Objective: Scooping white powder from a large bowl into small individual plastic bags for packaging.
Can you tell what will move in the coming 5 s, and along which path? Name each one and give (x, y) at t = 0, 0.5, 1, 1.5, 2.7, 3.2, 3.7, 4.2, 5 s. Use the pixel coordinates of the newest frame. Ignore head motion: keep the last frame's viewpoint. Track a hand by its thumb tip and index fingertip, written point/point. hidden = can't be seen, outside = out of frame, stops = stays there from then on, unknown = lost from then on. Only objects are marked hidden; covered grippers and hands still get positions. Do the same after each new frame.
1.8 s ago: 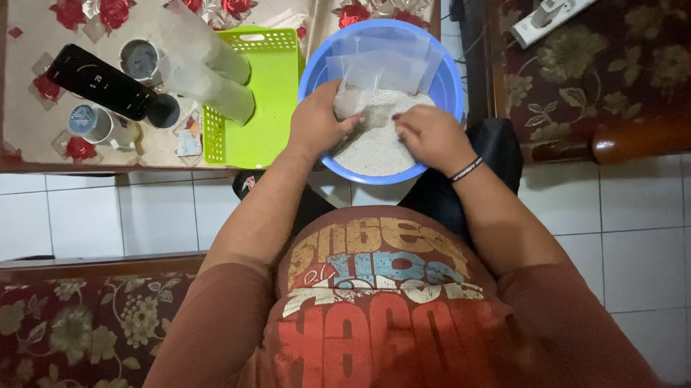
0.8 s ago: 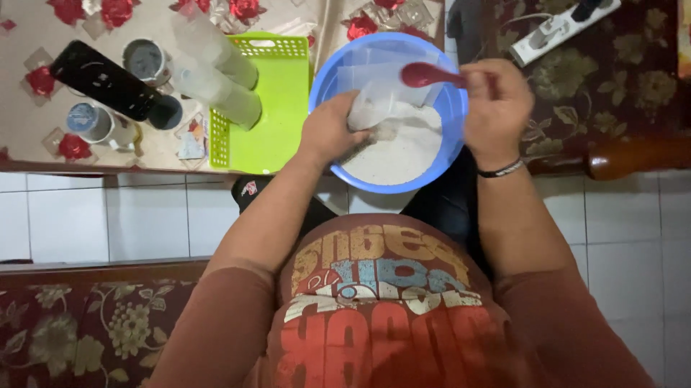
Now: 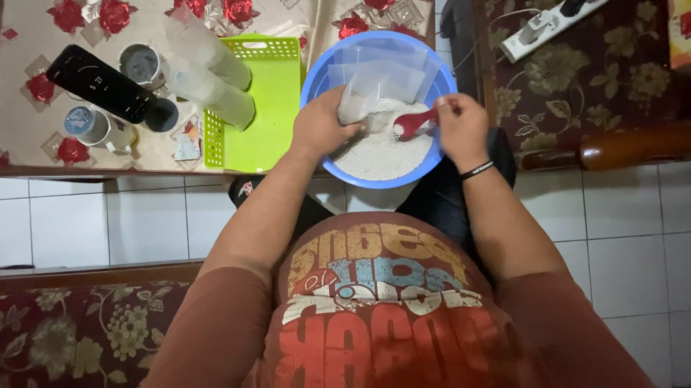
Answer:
red plastic spoon: (423, 119) (409, 69) (417, 115) (423, 123) (390, 135) (432, 115) (439, 58) (392, 138) (427, 67)
right hand: (442, 101)/(438, 104) (426, 64)/(424, 63) (418, 108)/(420, 109) (440, 105)/(438, 110) (389, 153)/(384, 149) (463, 99)/(451, 103) (468, 56)/(460, 62) (388, 155)/(388, 149) (449, 65)/(445, 68)

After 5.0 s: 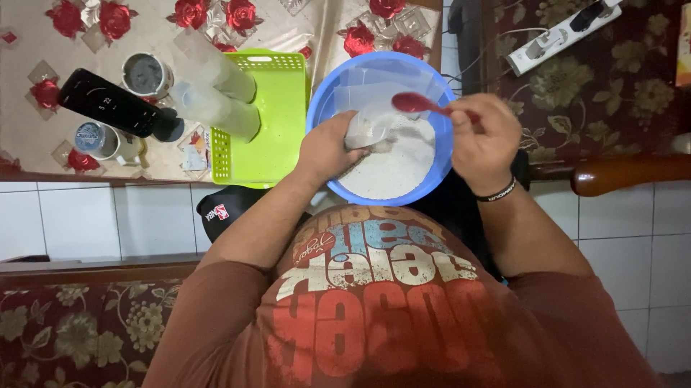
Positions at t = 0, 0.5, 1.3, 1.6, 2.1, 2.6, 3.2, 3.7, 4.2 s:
red plastic spoon: (432, 107) (398, 151) (431, 113) (443, 107) (389, 156) (446, 110) (412, 135) (411, 152) (433, 109)
right hand: (453, 109)/(449, 107) (397, 157)/(400, 156) (447, 124)/(446, 118) (453, 103)/(450, 106) (391, 166)/(390, 164) (477, 92)/(466, 97) (414, 137)/(416, 135) (423, 139)/(420, 144) (459, 101)/(454, 105)

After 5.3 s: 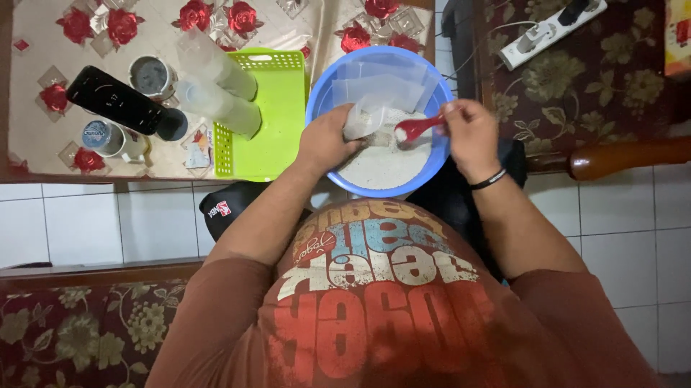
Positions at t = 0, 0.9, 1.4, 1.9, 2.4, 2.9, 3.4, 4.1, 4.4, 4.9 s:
red plastic spoon: (425, 124) (407, 135) (429, 128) (443, 78) (395, 145) (434, 117) (439, 83) (399, 146) (440, 107) (432, 98)
right hand: (450, 107)/(443, 110) (409, 140)/(409, 138) (451, 110)/(444, 113) (470, 67)/(463, 71) (387, 164)/(387, 161) (457, 99)/(449, 104) (465, 73)/(460, 79) (405, 139)/(401, 140) (468, 88)/(460, 94) (446, 87)/(445, 93)

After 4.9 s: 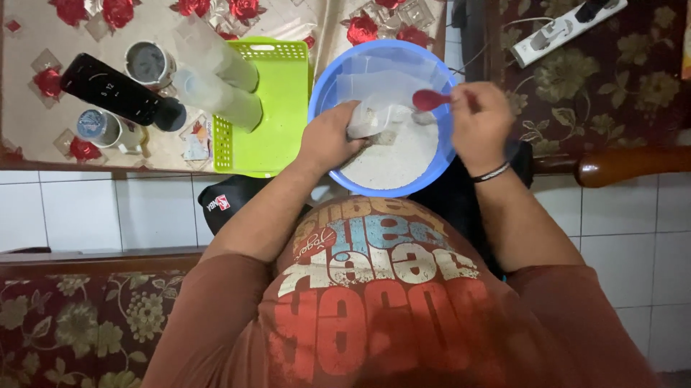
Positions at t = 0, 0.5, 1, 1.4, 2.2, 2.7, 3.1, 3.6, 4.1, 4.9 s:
red plastic spoon: (442, 99) (384, 154) (454, 97) (452, 92) (428, 128) (442, 90) (421, 125) (414, 135) (432, 100) (380, 157)
right hand: (456, 88)/(455, 94) (384, 169)/(382, 166) (481, 80)/(475, 86) (467, 81)/(464, 86) (445, 113)/(445, 114) (465, 81)/(462, 85) (418, 125)/(424, 125) (427, 120)/(426, 119) (454, 86)/(455, 93) (373, 176)/(375, 173)

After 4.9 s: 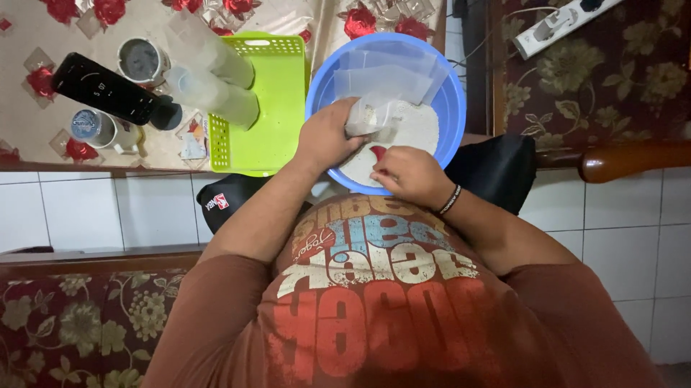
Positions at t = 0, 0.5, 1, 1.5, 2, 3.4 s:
red plastic spoon: (380, 154) (449, 105) (442, 86) (409, 131) (404, 142) (397, 119)
right hand: (373, 174)/(374, 171) (469, 88)/(468, 91) (468, 77)/(469, 86) (405, 137)/(408, 128) (404, 143)/(404, 143) (396, 128)/(395, 126)

